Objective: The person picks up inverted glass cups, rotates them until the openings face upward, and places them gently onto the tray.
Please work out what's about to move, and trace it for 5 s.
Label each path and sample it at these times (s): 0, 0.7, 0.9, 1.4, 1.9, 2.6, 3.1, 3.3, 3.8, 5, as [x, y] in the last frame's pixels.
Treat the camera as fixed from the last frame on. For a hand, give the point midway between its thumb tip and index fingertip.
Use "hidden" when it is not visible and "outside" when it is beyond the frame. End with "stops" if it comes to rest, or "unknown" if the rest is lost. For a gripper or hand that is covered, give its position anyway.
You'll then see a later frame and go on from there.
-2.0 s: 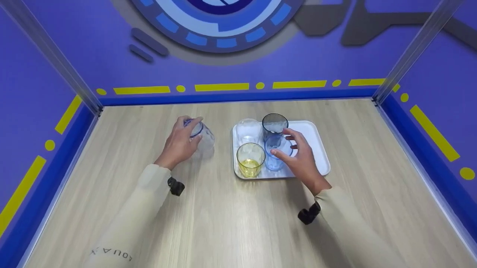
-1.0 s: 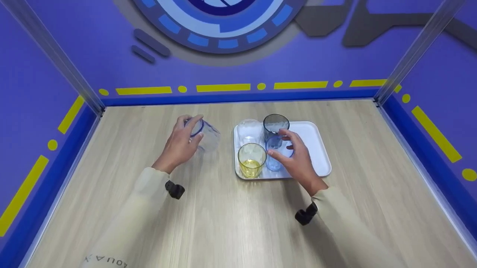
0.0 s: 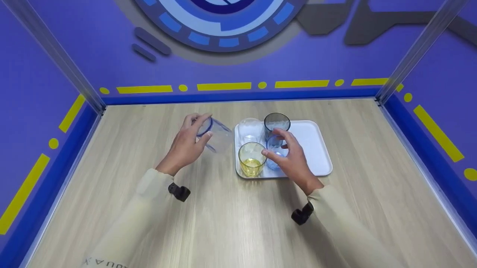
pale blue-gray faceted glass: [215, 132] [220, 133] [222, 133] [228, 134] [234, 135] [239, 138] [241, 139] [242, 139] [244, 139] [252, 139]
left hand: [214, 126] [216, 125] [218, 125] [222, 126] [226, 127] [229, 130] [229, 130] [230, 130] [232, 132] [248, 133]
right hand: [270, 143] [267, 143] [266, 143] [262, 143] [261, 142] [256, 143] [256, 143] [258, 143] [261, 142] [267, 142]

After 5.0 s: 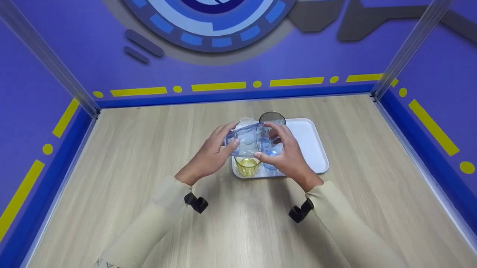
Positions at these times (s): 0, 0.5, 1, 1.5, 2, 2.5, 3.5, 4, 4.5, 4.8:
pale blue-gray faceted glass: [247, 139] [252, 139] [256, 139] [259, 140] [264, 138] [269, 136] [287, 129] [294, 127] [301, 126] [304, 125]
left hand: [242, 133] [249, 138] [256, 142] [261, 142] [264, 141] [268, 138] [286, 130] [293, 127] [299, 125] [302, 125]
right hand: [262, 141] [264, 140] [265, 139] [265, 139] [268, 138] [273, 136] [292, 128] [299, 125] [304, 124] [307, 123]

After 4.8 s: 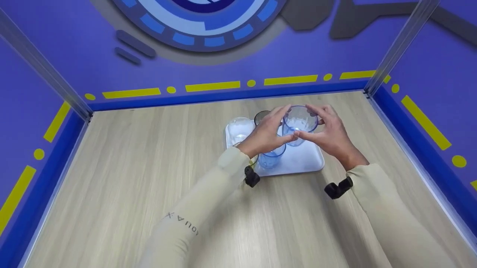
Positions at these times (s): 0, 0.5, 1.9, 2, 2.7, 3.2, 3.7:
pale blue-gray faceted glass: [299, 124] [300, 124] [298, 132] stops
left hand: [297, 123] [299, 125] [296, 131] stops
right hand: [302, 121] [303, 122] [303, 132] [303, 133] [302, 135] [303, 134] [306, 133]

